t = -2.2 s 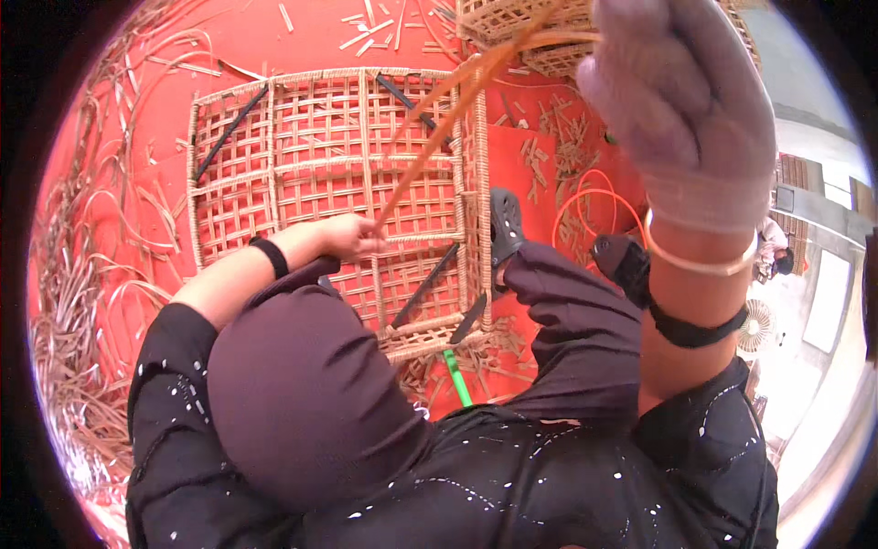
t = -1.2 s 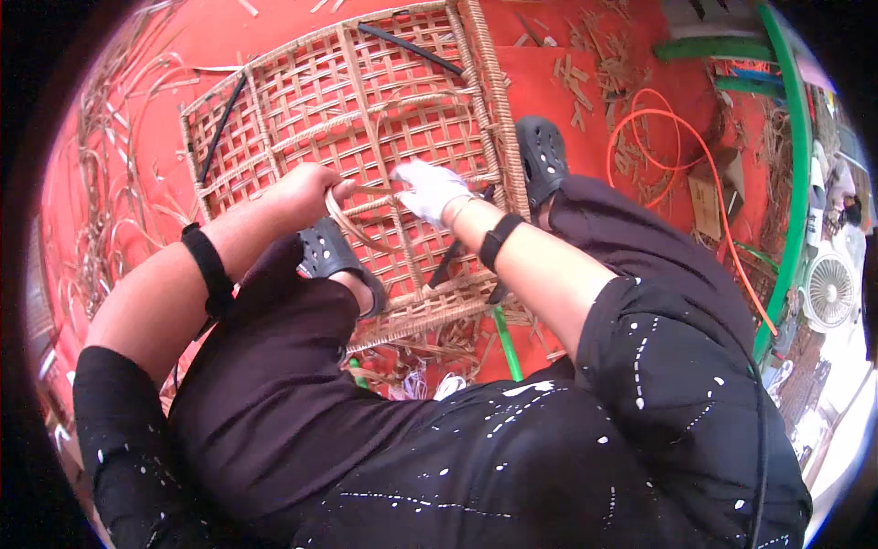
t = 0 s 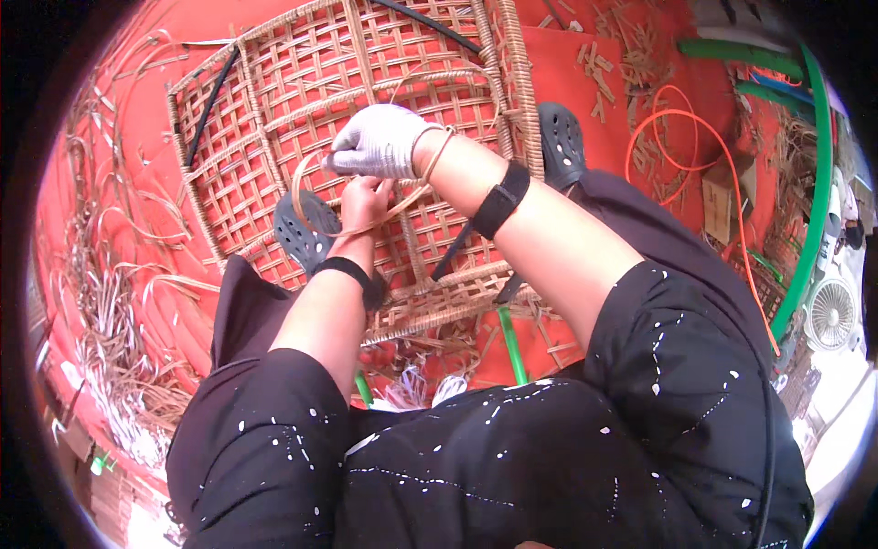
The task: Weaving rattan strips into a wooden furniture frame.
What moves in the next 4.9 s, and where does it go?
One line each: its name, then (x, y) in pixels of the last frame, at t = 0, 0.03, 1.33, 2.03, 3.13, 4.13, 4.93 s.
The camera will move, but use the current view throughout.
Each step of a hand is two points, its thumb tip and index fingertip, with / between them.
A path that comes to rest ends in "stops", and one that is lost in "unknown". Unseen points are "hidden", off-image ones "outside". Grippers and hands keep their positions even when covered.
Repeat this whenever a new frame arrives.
long rattan strip: (309, 220) (309, 214) (372, 153) (392, 141) (607, 150) (348, 147) (387, 115)
left hand: (394, 180)/(386, 183) (393, 181)/(385, 185) (350, 155)/(348, 148) (381, 173)/(375, 175) (408, 187)/(397, 171) (391, 168)/(389, 175) (398, 173)/(395, 170)
right hand: (335, 163)/(346, 160) (333, 162)/(342, 160) (401, 176)/(404, 167) (400, 170)/(407, 171) unknown

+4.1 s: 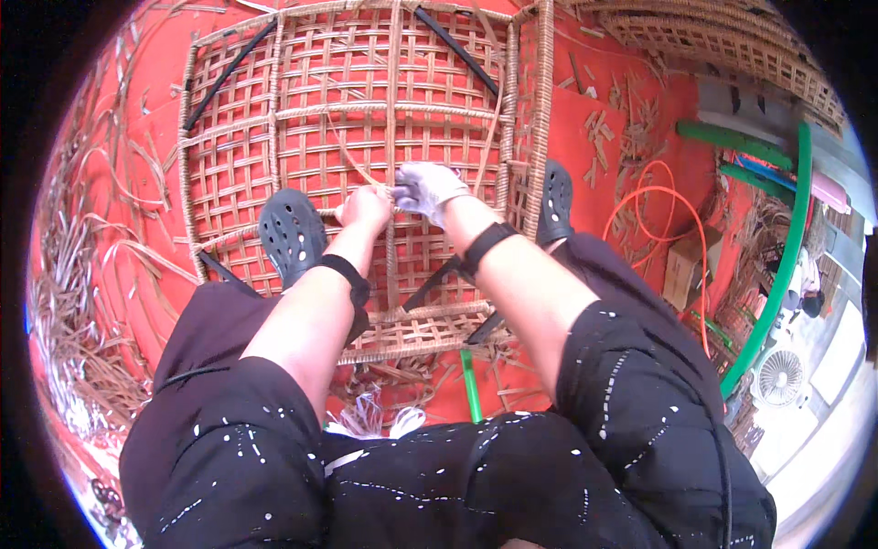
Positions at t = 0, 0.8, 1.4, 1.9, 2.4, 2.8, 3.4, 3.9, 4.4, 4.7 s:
long rattan strip: (350, 158) (396, 136) (411, 86) (368, 163) (342, 141) (337, 173) (355, 151) (341, 170) (333, 165) (361, 166)
left hand: (385, 189)/(380, 196) (392, 197)/(388, 192) (395, 188)/(391, 196) (389, 180)/(392, 192) (387, 179)/(397, 194) (405, 190)/(396, 188) (387, 176)/(391, 183) (390, 170)/(396, 176) (393, 178)/(395, 180) (399, 175)/(395, 175)
right hand: (403, 164)/(397, 169) (404, 195)/(413, 192) (422, 34)/(432, 60) (403, 140)/(386, 157) (383, 157)/(390, 168) (403, 120)/(420, 122) (400, 143)/(408, 157) (390, 145)/(392, 149) (387, 166)/(403, 149) (417, 121)/(429, 125)

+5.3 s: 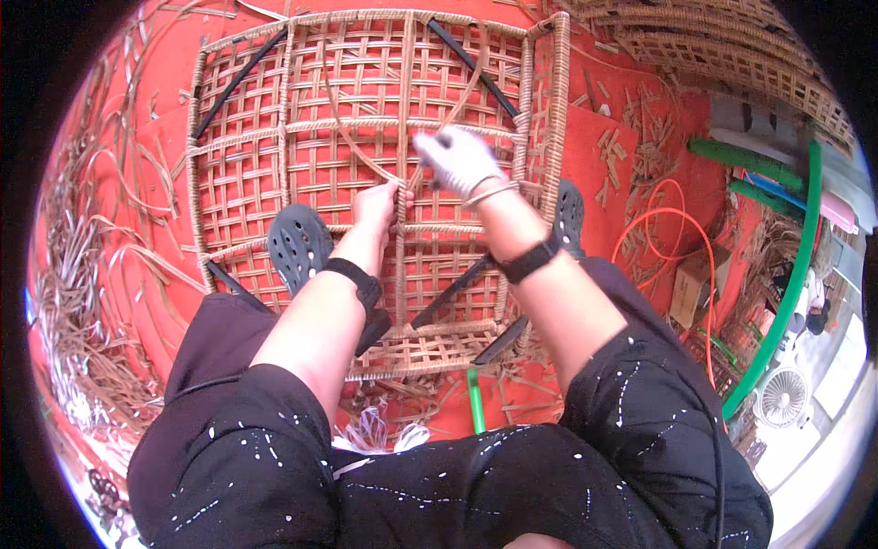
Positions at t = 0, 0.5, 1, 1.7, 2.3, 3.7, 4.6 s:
long rattan strip: (357, 151) (380, 135) (435, 160) (359, 115) (354, 164) (415, 52) (433, 118)
left hand: (396, 178)/(406, 186) (401, 185)/(407, 192) (405, 185)/(408, 178) (401, 171)/(410, 179) (398, 170)/(409, 179) (397, 164)/(406, 171) (413, 160)/(409, 159)
right hand: (413, 140)/(431, 154) (410, 164)/(431, 153) (469, 122)/(474, 146) (514, 25)/(536, 13) (397, 146)/(402, 153) (530, 25)/(533, 36) (458, 36)/(478, 37)

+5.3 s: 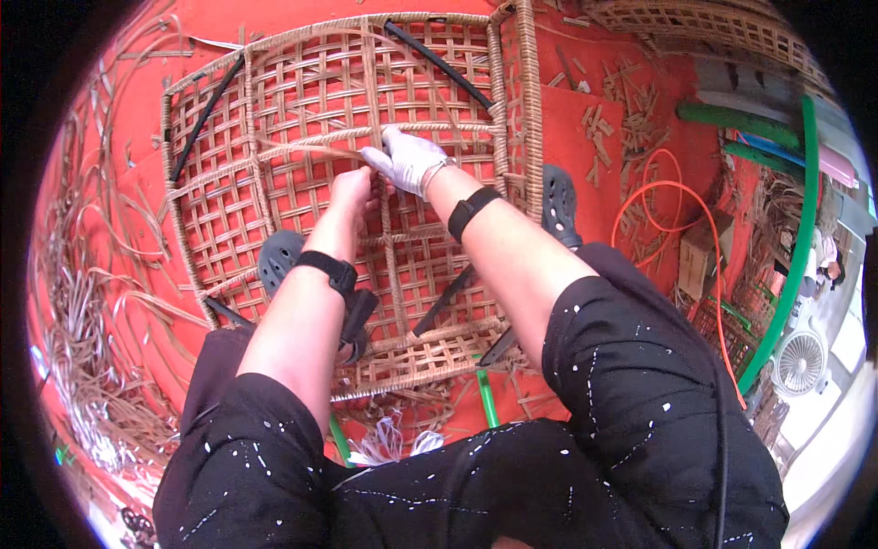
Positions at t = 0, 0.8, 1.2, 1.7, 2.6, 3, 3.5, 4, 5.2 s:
long rattan strip: (316, 148) (357, 143) (341, 148) (322, 93) (308, 153) (324, 145) (317, 154) (370, 111) (333, 137)
left hand: (375, 164)/(386, 172) (371, 155)/(382, 163) (377, 158)/(387, 166) (376, 146)/(384, 157) (374, 161)/(368, 150) (377, 157)/(379, 145) (381, 156)/(384, 149) (379, 138)/(377, 145) (377, 145)/(381, 148)
right hand: (370, 150)/(387, 144) (376, 141)/(382, 146) (382, 145)/(404, 133) outside (373, 147)/(386, 158) (390, 144)/(393, 144) (388, 156)/(400, 148) outside (381, 145)/(384, 152)

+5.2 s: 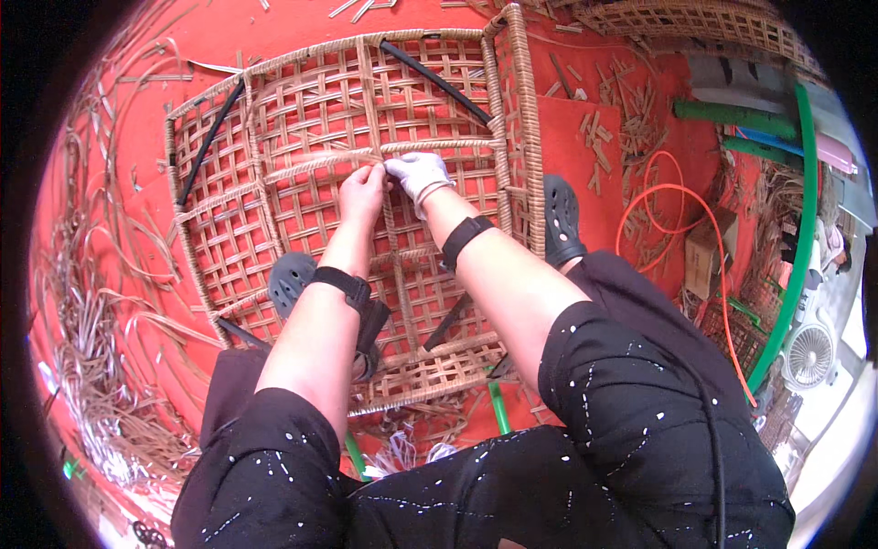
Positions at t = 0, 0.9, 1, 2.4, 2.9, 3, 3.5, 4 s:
long rattan strip: (336, 158) (328, 124) (328, 117) (411, 79) (318, 162) (316, 164) (329, 170) (393, 127)
left hand: (380, 165)/(384, 167) (372, 174)/(365, 161) (372, 174)/(364, 160) (363, 157)/(375, 171) (373, 177)/(366, 162) (374, 177)/(368, 163) (382, 171)/(383, 160) (385, 164)/(371, 155)
right hand: (384, 164)/(387, 171) (374, 164)/(386, 162) (374, 164)/(386, 162) (371, 166)/(376, 174) (369, 167)/(379, 172) (370, 167)/(381, 171) (386, 173)/(384, 158) (385, 78)/(394, 93)

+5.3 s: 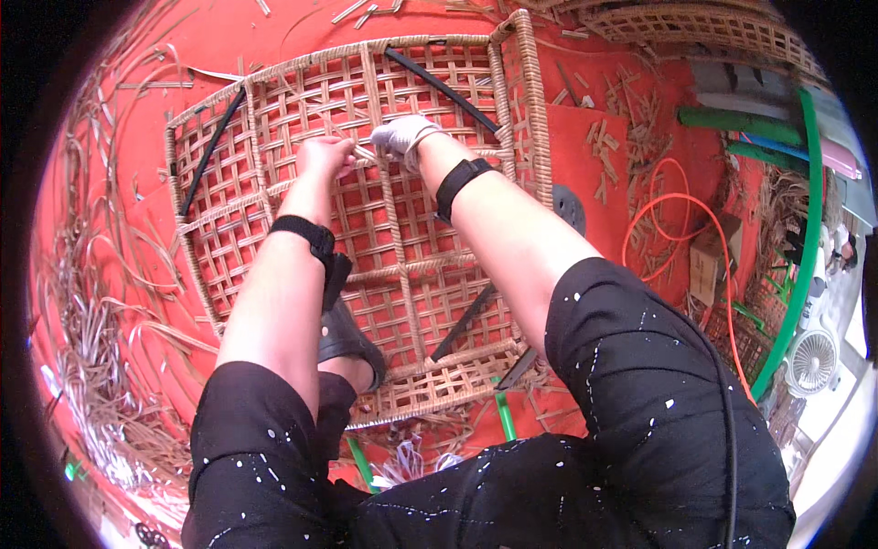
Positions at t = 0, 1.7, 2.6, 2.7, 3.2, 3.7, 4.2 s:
long rattan strip: (362, 151) (376, 112) (400, 167) (390, 156) outside outside (436, 458)
woven rattan frame with black corner braces: (359, 220) (359, 220) (359, 220) (341, 224) (348, 432) (307, 283) (311, 346)
left hand: (356, 139)/(355, 146) (183, 271)/(180, 265) outside (214, 545)/(180, 524) outside (430, 421)/(438, 414) (425, 433)/(438, 410)
right hand: (371, 142)/(377, 145) (398, 195)/(407, 202) (427, 235)/(425, 218) (411, 222)/(411, 211) unknown

